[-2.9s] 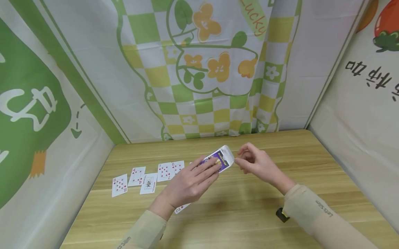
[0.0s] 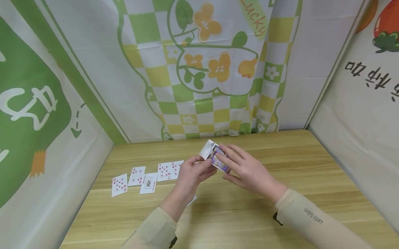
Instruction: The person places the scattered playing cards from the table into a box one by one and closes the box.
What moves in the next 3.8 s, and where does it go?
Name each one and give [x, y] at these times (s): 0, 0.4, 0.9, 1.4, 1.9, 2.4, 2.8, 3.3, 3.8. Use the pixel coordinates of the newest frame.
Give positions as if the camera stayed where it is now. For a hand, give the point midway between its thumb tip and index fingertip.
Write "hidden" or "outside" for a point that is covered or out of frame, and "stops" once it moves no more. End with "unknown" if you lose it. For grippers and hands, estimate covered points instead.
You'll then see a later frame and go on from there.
purple playing card box: [219, 158] [219, 157] [220, 157] [222, 158] [228, 156] [232, 156] [232, 157] stops
left hand: [205, 160] [207, 160] [210, 160] [211, 162] [193, 169] [178, 188] [176, 199] stops
right hand: [215, 164] [215, 162] [218, 163] [221, 162] [227, 161] [230, 161] [230, 161] [232, 163] [233, 164]

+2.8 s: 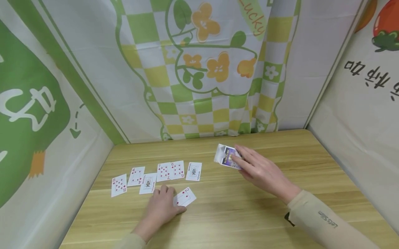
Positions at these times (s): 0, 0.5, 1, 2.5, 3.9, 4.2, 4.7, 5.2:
purple playing card box: [231, 157] [231, 158] [233, 160] [232, 161] [232, 163] [232, 164] stops
two of diamonds card: [184, 199] [184, 197] [184, 196] [182, 176] [202, 157] [205, 162] [206, 165] [207, 166]
left hand: [176, 199] [174, 198] [174, 198] [175, 174] [193, 155] [196, 157] stops
right hand: [229, 161] [231, 163] [232, 164] [231, 166] [230, 167] [230, 168] stops

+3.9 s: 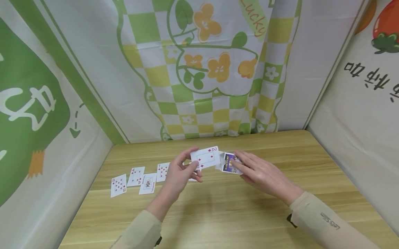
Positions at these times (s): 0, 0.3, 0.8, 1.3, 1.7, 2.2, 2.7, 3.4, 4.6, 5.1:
two of diamonds card: [205, 158] [208, 162] [209, 165] [210, 166] [210, 167] [211, 167] [214, 167] [217, 168] hidden hidden
left hand: [193, 155] [196, 157] [197, 158] [197, 159] [197, 159] [198, 158] [200, 164] [207, 167] [186, 163] [161, 164]

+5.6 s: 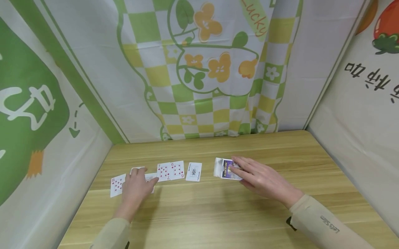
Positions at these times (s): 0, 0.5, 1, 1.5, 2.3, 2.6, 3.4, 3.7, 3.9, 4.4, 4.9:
red joker card: [151, 180] [149, 182] [147, 183] [148, 188] [148, 188] [148, 188] [148, 175] [153, 169] [157, 165] [172, 159] [189, 159]
left hand: [148, 172] [143, 181] [140, 185] [140, 190] [139, 191] [140, 188] [143, 171] [148, 164] [150, 160] [162, 155] [174, 157]

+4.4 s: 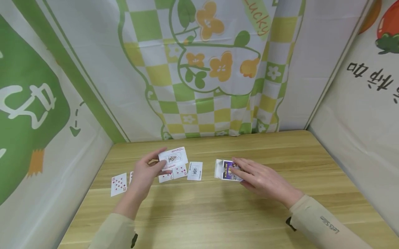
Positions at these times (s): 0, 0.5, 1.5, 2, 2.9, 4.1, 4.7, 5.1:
red joker card: [173, 158] [191, 159] [207, 166] [209, 169] [214, 173] [218, 173] [220, 172] [222, 172]
left hand: [163, 154] [175, 156] [191, 163] [194, 166] [199, 168] [204, 166] [208, 170] [212, 175]

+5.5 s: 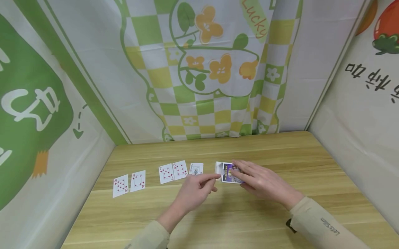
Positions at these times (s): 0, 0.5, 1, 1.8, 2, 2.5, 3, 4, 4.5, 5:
seven of diamonds card: [166, 174] [166, 174] [166, 174] [166, 174] [166, 174] [167, 173] [165, 179] [164, 187] [163, 186] [160, 185]
left hand: [212, 177] [193, 167] [180, 165] [166, 167] [165, 169] [164, 172] [163, 176] [162, 185] [161, 180] [156, 175]

